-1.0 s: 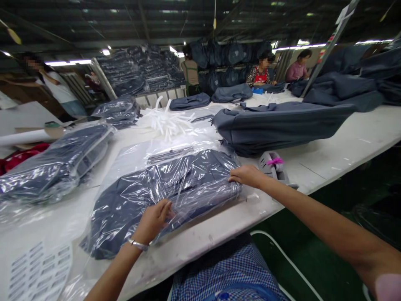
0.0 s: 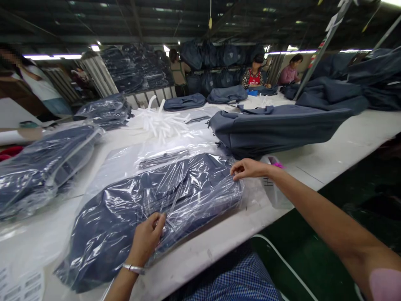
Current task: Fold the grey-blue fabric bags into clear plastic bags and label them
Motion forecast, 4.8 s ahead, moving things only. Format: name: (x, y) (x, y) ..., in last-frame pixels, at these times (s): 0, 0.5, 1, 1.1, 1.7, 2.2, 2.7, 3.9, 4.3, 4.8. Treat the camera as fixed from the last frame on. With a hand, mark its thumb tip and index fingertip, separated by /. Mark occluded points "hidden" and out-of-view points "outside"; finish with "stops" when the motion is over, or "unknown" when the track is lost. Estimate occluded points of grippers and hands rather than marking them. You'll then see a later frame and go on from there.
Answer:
right hand: (234, 181)/(232, 177) (227, 176)/(228, 173) (230, 186)/(229, 183) (229, 183)/(230, 183) (230, 181)/(231, 183) (226, 179)/(236, 178) (243, 166)/(242, 162) (296, 206)/(294, 207) (310, 211)/(303, 209) (233, 188)/(239, 186)

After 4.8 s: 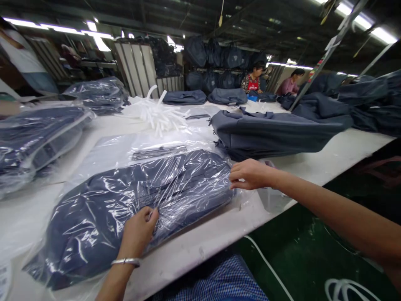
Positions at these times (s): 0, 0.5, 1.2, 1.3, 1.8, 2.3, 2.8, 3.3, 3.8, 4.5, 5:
grey-blue fabric bag in clear plastic: (141, 212) (143, 210) (144, 210) (144, 209) (143, 209) (142, 208) (144, 209) (144, 208) (143, 208) (144, 210) (161, 195)
right hand: (231, 187)/(236, 186) (217, 182)/(222, 178) (208, 163)/(213, 166) (213, 160)/(216, 167) (220, 172)/(223, 174) (220, 172)/(222, 173) (220, 163)/(223, 165) (219, 172)/(221, 173) (218, 173)/(220, 175) (215, 172)/(217, 171) (192, 203)/(189, 186)

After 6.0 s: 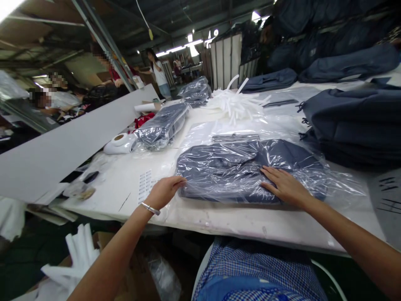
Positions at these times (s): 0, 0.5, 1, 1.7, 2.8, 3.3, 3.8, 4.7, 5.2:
grey-blue fabric bag in clear plastic: (247, 170) (249, 170) (249, 171) (248, 171) (224, 174) (219, 174) (224, 174) (236, 173) (232, 174)
left hand: (183, 183)/(186, 185) (181, 181)/(181, 179) (196, 190)/(193, 191) (198, 180)/(195, 184) (199, 179)/(194, 185) (197, 177)/(194, 184) unknown
right hand: (262, 185)/(259, 169) (262, 185)/(260, 169) (262, 185)/(260, 169) (269, 185)/(266, 169) outside outside outside (203, 183)/(209, 184) (203, 180)/(208, 177)

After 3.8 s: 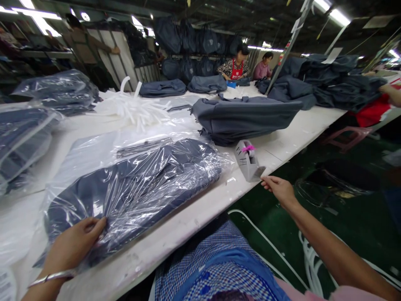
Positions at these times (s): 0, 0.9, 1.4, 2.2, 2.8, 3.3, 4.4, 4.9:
grey-blue fabric bag in clear plastic: (147, 192) (163, 184) (161, 187) (165, 183) (162, 183) (162, 181) (43, 172) (146, 187)
right hand: (263, 178)/(261, 180) (114, 223)/(124, 218) (116, 216)/(124, 208) (145, 231)/(146, 236) (184, 209)/(186, 209) (184, 213)/(182, 200) (140, 147)/(132, 144) (140, 119)/(151, 134)

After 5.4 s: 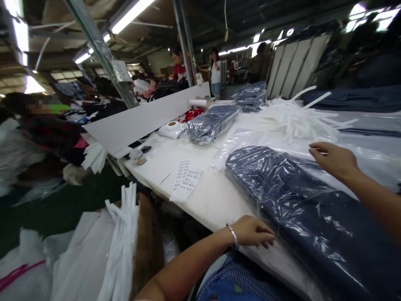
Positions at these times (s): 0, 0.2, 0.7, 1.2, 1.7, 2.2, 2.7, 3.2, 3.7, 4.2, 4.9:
small white barcode label: hidden hidden hidden hidden hidden hidden (187, 175) (256, 206) (306, 210) (304, 181) (291, 184)
left hand: (280, 235)/(276, 243) (209, 196)/(212, 194) (182, 197)/(181, 189) (194, 192)/(197, 187) (194, 192)/(197, 190) (188, 185)/(186, 182) (188, 180)/(185, 175) (249, 210)/(258, 202) (303, 208)/(298, 191) (305, 177)/(303, 166) (289, 180)/(293, 171)
right hand: (307, 150)/(305, 150) (240, 177)/(238, 176) (190, 193)/(192, 194) (192, 193)/(194, 195) (194, 196)/(191, 193) (195, 196)/(192, 195) (203, 194)/(205, 184) (263, 203)/(258, 200) (314, 214)/(309, 211) (311, 183)/(312, 183) (298, 186)/(300, 182)

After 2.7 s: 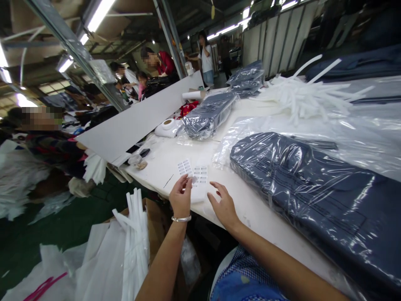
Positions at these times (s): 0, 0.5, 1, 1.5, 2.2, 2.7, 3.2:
small white barcode label: (189, 176) (270, 202) (329, 201) (321, 167) (304, 171) stops
left hand: (191, 181)/(187, 176) (262, 207)/(272, 198) (325, 199)/(316, 180) (322, 163)/(317, 149) (301, 166)/(304, 156) (299, 169)/(304, 160) (299, 166)/(305, 159)
right hand: (209, 194)/(210, 183) (278, 198)/(271, 195) (339, 205)/(331, 201) (330, 168)/(329, 168) (312, 172)/(314, 168) (310, 173)/(312, 170) (312, 176)/(312, 170)

